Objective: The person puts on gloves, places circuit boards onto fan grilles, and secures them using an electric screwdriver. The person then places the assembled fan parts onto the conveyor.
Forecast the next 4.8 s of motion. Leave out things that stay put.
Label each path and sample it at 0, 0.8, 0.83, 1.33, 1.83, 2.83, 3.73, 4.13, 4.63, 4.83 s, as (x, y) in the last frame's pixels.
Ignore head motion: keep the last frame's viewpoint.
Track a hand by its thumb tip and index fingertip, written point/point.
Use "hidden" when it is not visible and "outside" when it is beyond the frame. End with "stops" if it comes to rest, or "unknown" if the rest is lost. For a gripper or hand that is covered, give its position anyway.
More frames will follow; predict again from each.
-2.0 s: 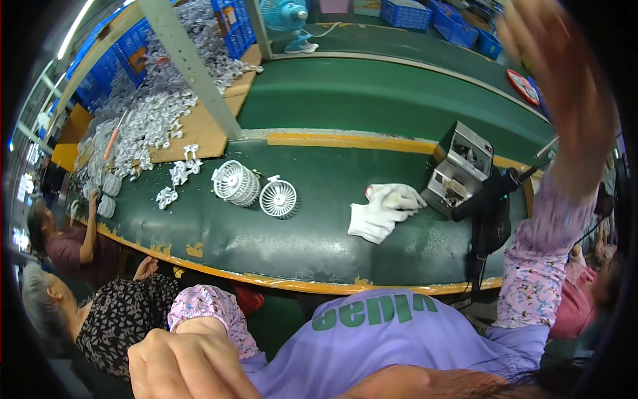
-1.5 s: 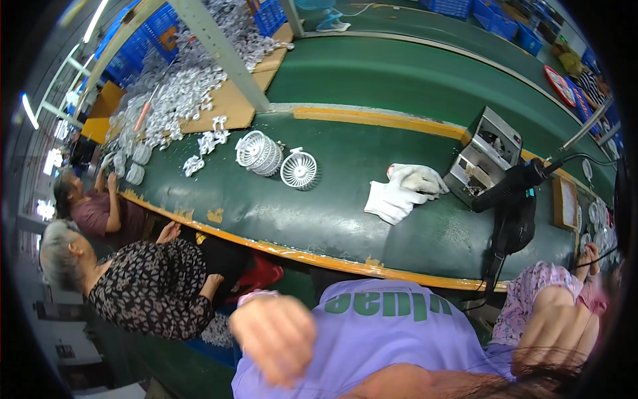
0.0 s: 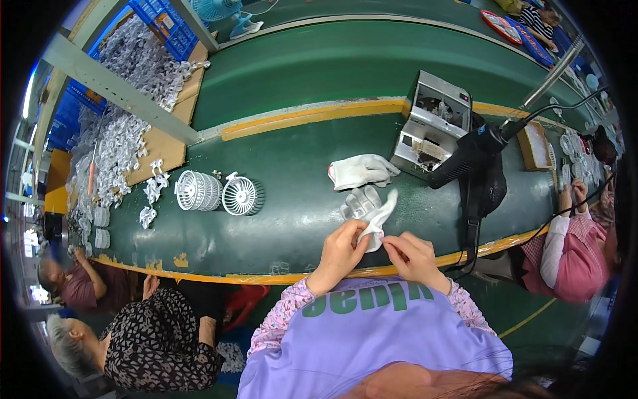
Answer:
black electric screwdriver: (469, 156) (469, 156) (469, 156) (469, 156) (469, 156) (469, 156) (476, 157) (467, 136) (428, 165) (418, 164)
white round fan grille: (241, 196) (241, 196) (241, 196) (241, 196) (241, 196) (241, 196) (387, 200) stops
left hand: (369, 237)/(365, 229) (399, 275)/(407, 272) (399, 276)/(407, 272) (335, 183)/(348, 172) (349, 219)/(351, 219) (299, 197)/(320, 177) (379, 222)/(371, 206) (388, 225)/(379, 220) stops
right hand: (387, 247)/(386, 237) (403, 205)/(379, 218) (406, 202)/(377, 216) (390, 204)/(390, 198) (359, 217)/(368, 206) (325, 273)/(320, 268) (490, 178)/(448, 146) (463, 155)/(445, 117) (430, 189)/(406, 152) (423, 194)/(391, 164)

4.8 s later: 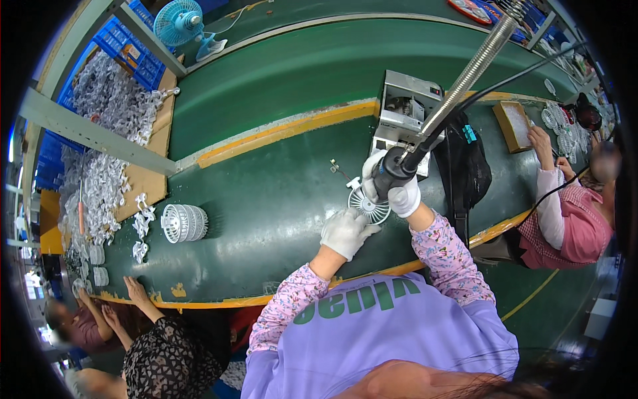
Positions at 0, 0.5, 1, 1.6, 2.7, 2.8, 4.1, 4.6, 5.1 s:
black electric screwdriver: (393, 170) (442, 138) (392, 183) (381, 187) (441, 128) (433, 125) (407, 157) (435, 120) (460, 160)
white round fan grille: (369, 203) (369, 201) (365, 202) (361, 204) (271, 96) stops
white round fan grille: (173, 223) (173, 223) (173, 223) (173, 223) (198, 211) (240, 205) (373, 204) stops
left hand: (377, 230)/(365, 225) (371, 228)/(364, 222) (373, 227)/(363, 221) (374, 225)/(364, 219) (200, 202)/(190, 193) (249, 201)/(244, 193) (373, 234)/(366, 228) (375, 230)/(366, 228) (377, 229)/(370, 223)
right hand: (399, 202)/(365, 173) (441, 166)/(419, 120) (390, 217)/(363, 174) (375, 221)/(353, 187) (432, 148)/(414, 110) (432, 145)/(408, 113) (422, 190)/(373, 155) (435, 141)/(410, 111) (479, 197)/(417, 138)

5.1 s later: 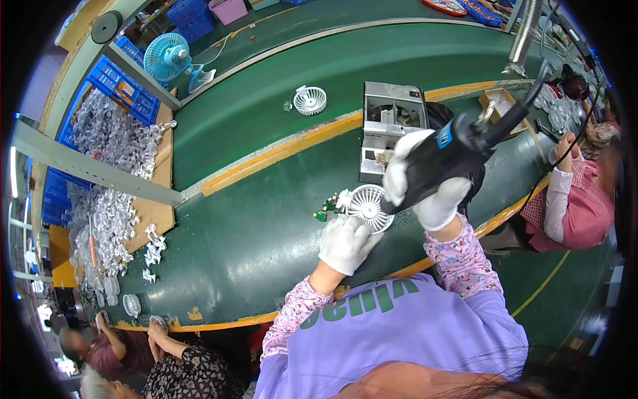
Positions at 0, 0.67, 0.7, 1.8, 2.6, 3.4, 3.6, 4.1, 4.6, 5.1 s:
black electric screwdriver: (439, 160) (387, 185) (388, 183) (407, 152) (384, 155) (435, 127) (424, 125) (404, 179) (384, 188) (466, 147)
white round fan grille: (370, 208) (369, 211) (368, 211) (280, 164) stops
white round fan grille: hidden hidden hidden (369, 207) (347, 233) (374, 204) (377, 204) (367, 207) (357, 207) (313, 167)
left hand: (378, 236)/(369, 232) (378, 236)/(369, 230) (377, 237)/(367, 231) (376, 240)/(366, 233) (386, 234)/(373, 230) (376, 240)/(366, 237) (376, 239)/(366, 237) (379, 237)/(369, 232) (382, 237)/(371, 230) (325, 189)/(316, 183)
right hand: (458, 192)/(396, 145) (397, 223)/(350, 191) (403, 212)/(353, 185) (411, 183)/(372, 150) (363, 175)/(358, 150) (387, 140)/(394, 125) (383, 136)/(390, 127) (364, 201)/(367, 177) (353, 213)/(353, 196) (423, 157)/(428, 138)

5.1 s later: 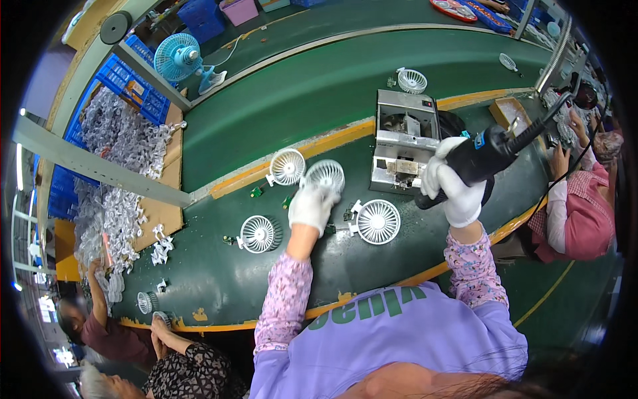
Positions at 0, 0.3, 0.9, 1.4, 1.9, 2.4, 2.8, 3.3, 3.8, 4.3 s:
black electric screwdriver: (476, 160) (461, 140) (427, 166) (399, 177) (436, 148) (385, 195) (420, 182) (431, 161) (389, 181) (443, 151)
white round fan grille: (287, 167) (275, 149) (288, 131) stops
white round fan grille: (324, 179) (356, 101) stops
white round fan grille: (378, 221) (378, 221) (379, 220) (378, 223) (369, 219) (365, 220) (357, 221) (246, 164) stops
left hand: (334, 196)/(325, 189) (308, 169)/(301, 163) (381, 248)/(373, 240) (382, 248)/(371, 242) (380, 244)/(369, 239) (379, 242)/(370, 232) (370, 241)/(360, 233) (376, 247)/(366, 242) (375, 246)/(367, 242) (373, 239)/(370, 232)
right hand: (432, 169)/(438, 150) (413, 147)/(423, 132) (383, 184)/(390, 167) (370, 201)/(371, 182) (393, 160)/(402, 146) (352, 215)/(355, 199) (373, 208)/(378, 185) (386, 173)/(396, 158) (361, 202)/(363, 186) (400, 158)/(412, 143)

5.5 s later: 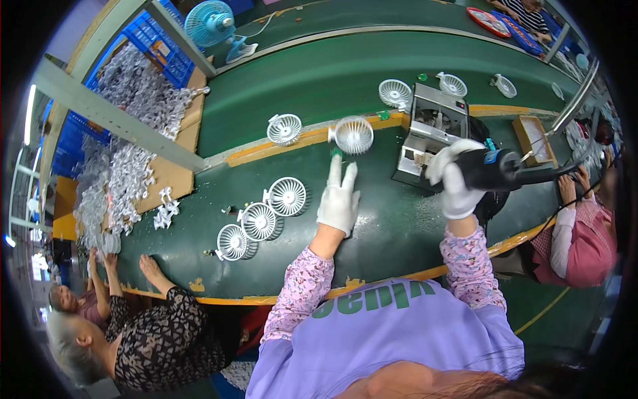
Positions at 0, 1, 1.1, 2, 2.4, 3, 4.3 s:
black electric screwdriver: (480, 170) (461, 175) (459, 174) (421, 169) (471, 155) (400, 190) (456, 183)
white round fan grille: (353, 135) (394, 84) stops
white round fan grille: (287, 197) (375, 202) (382, 203) (395, 203) (394, 203) (386, 208) (306, 113)
white round fan grille: (259, 221) (259, 221) (259, 221) (259, 221) (259, 221) (259, 221) (392, 203)
white round fan grille: (233, 242) (233, 242) (233, 242) (233, 242) (233, 242) (233, 242) (350, 187)
left hand: (355, 195)/(352, 169) (371, 226)/(365, 223) (375, 227)/(369, 223) (387, 229)/(375, 221) (387, 229)/(375, 222) (388, 228)/(379, 217) (380, 228)/(366, 216)
right hand: (438, 165)/(450, 147) (496, 186)/(429, 163) (491, 188)/(426, 163) (442, 188)/(396, 165) (486, 181)/(444, 138) (410, 214)/(375, 186) (474, 199)/(425, 170)

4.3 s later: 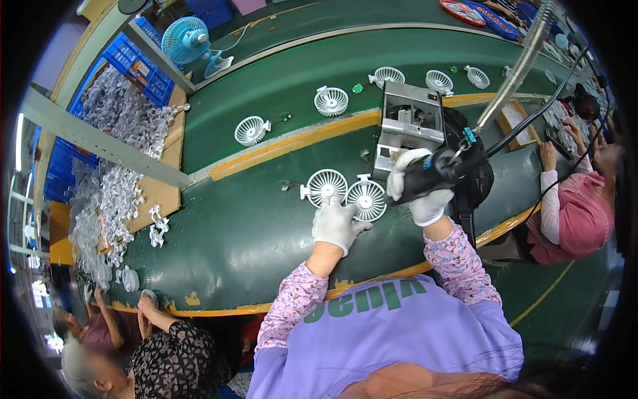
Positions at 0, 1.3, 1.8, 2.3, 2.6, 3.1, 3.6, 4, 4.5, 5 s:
black electric screwdriver: (430, 175) (440, 154) (388, 187) (437, 161) (441, 150) (384, 167) (439, 140) (404, 175) (375, 189) (427, 179)
white round fan grille: (366, 200) (381, 212) (377, 215) (384, 230) (391, 236) (391, 237) (392, 235) (393, 235) (389, 238) (260, 144)
white round fan grille: (327, 189) (345, 192) (342, 194) (355, 200) (366, 203) (365, 204) (366, 203) (365, 204) (357, 205) (213, 153)
left hand: (365, 226)/(349, 216) (379, 238)/(368, 223) (377, 239)/(367, 222) (377, 255)/(371, 236) (382, 259)/(377, 240) (383, 260)/(377, 240) (383, 259)/(378, 240) (385, 257)/(380, 238) (386, 258)/(382, 235) (291, 186)/(278, 172)
right hand: (448, 188)/(398, 165) (452, 182)/(413, 139) (389, 196)/(363, 189) (452, 185)/(406, 146) (458, 176)/(416, 136) (400, 188)/(362, 165) (451, 166)/(417, 124) (426, 192)/(379, 163) (389, 200)/(351, 189) (471, 199)/(411, 159)

